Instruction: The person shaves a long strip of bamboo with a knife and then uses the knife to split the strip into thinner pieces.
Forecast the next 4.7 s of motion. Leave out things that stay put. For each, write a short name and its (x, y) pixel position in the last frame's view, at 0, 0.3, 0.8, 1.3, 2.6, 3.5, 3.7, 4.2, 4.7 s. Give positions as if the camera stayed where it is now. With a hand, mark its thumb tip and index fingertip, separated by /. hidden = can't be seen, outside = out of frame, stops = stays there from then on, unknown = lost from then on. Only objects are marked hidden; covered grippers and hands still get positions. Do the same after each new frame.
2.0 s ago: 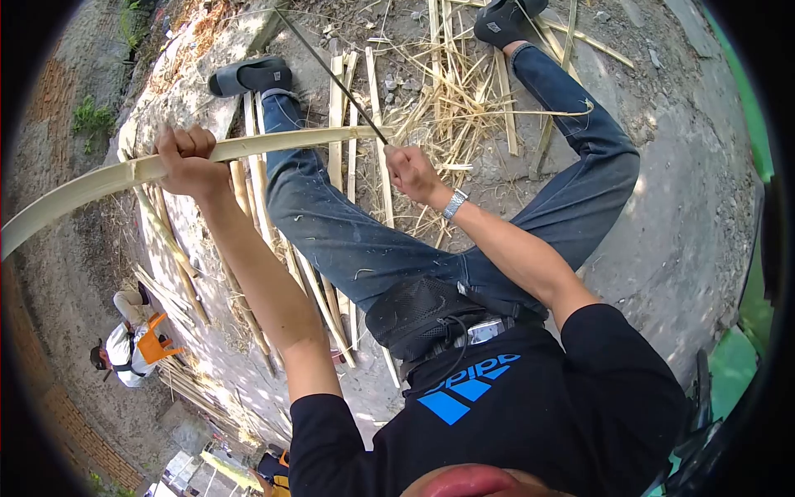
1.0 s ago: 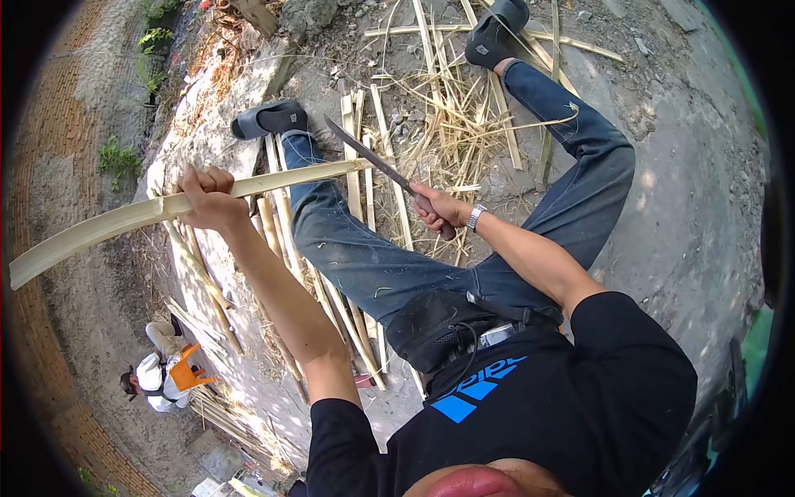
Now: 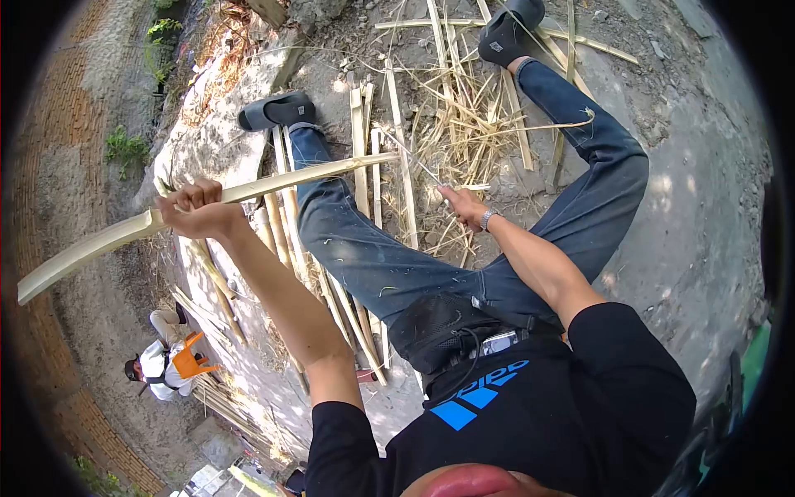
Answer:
long pale bamboo strip: (209, 201) (200, 208) (202, 212) (214, 186) (213, 193) (211, 189) (206, 186) (216, 179) (212, 192)
long knife with wooden handle: (430, 175) (435, 165) (428, 146) (377, 136) (378, 165) (426, 186) (423, 188) (431, 189) (369, 135)
left hand: (160, 189)/(188, 202) (157, 206)/(190, 207) (162, 208)/(197, 208) (171, 177)/(214, 168) (168, 189)/(207, 177) (169, 183)/(200, 172) (169, 178)/(202, 169) (170, 173)/(206, 162) (176, 181)/(205, 191)
right hand: (439, 184)/(453, 207) (437, 169)/(447, 191) (432, 169)/(448, 187) (421, 194)/(424, 219) (408, 197)/(427, 222) (431, 203)/(450, 215) (428, 207)/(443, 218) (443, 212)/(448, 211) (400, 200)/(420, 207)

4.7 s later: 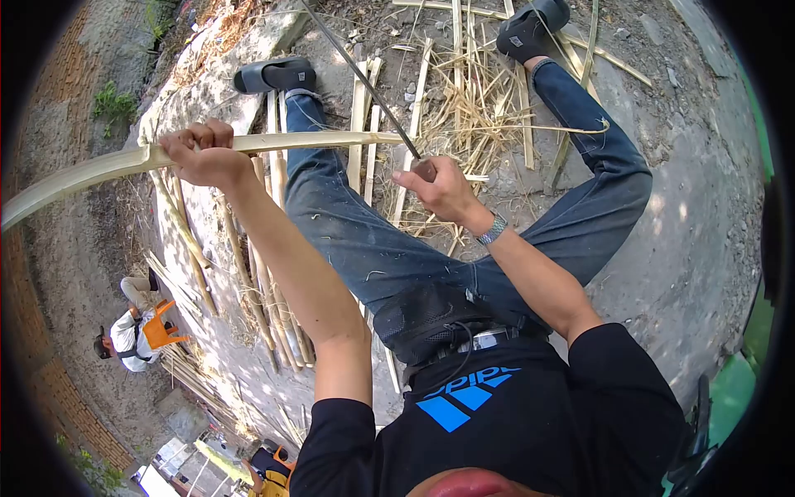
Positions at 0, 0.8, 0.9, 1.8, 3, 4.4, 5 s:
long pale bamboo strip: (201, 149) (220, 129) (220, 135) (207, 152) (189, 169) (228, 159) (213, 167)
long knife with wooden handle: (383, 107) (421, 170) (415, 158) (411, 108) (435, 142) (393, 100) (446, 156)
left hand: (162, 134)/(193, 148) (181, 101)/(203, 126) (181, 108)/(200, 131) (168, 131)/(195, 147) (146, 150)/(181, 171) (172, 131)/(219, 145) (173, 149)/(203, 165)
right hand: (406, 181)/(427, 191) (437, 210)/(443, 213) (434, 203)/(440, 207) (414, 175)/(425, 187) (448, 203)/(463, 199) (429, 180)/(443, 174) (460, 187)/(472, 182)

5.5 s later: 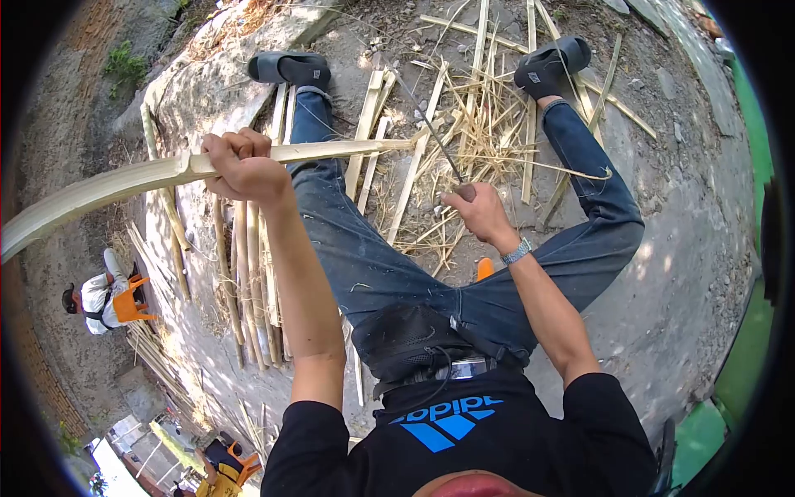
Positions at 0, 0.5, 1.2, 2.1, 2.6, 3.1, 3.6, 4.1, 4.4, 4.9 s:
long pale bamboo strip: (224, 162) (216, 168) (217, 225) (228, 225) (219, 233) (217, 251) (248, 189) (370, 69) outside outside
long knife with wooden handle: (445, 153) (446, 185) (435, 159) (444, 203) (437, 202) (450, 150) (522, 106) (593, 32) hidden outside
left hand: (214, 130)/(233, 159) (180, 149)/(202, 171) (163, 209)/(195, 235) (175, 220)/(195, 237) (172, 226)/(194, 239) (176, 246)/(198, 257) (162, 270)/(180, 265) (215, 169)/(241, 147) (285, 75)/(342, 59) unknown
right hand: (448, 194)/(462, 207) (458, 217)/(463, 222) (452, 211)/(457, 207) (461, 233)/(461, 240) (456, 228)/(461, 229) (453, 205)/(460, 204) (457, 164)/(459, 151) outside outside (362, 39)/(370, 12)

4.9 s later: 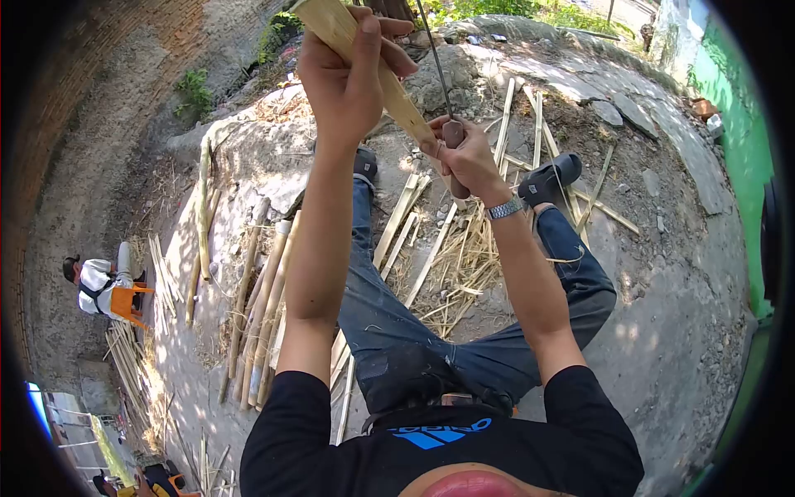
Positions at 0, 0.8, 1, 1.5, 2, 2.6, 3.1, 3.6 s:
long pale bamboo strip: (404, 109) (380, 151) (370, 157) (357, 154) (419, 118) (406, 104) (403, 111) (376, 105)
long knife with wooden handle: (443, 89) (471, 159) (486, 238) (456, 174) (452, 171) (586, 116) (567, 144) (443, 177)
left hand: (361, 15)/(361, 2) (293, 154)/(340, 137) (273, 172)/(313, 153) (229, 144)/(293, 133) (334, 9)/(368, 49) outside/(382, 25) outside/(360, 27) outside/(330, 22)
right hand: (427, 140)/(431, 127) (476, 211)/(464, 233) (487, 243)/(485, 268) (478, 225)/(464, 261) (500, 204)/(484, 245) (586, 126)/(532, 172) (594, 144)/(544, 199) (464, 187)/(458, 229)

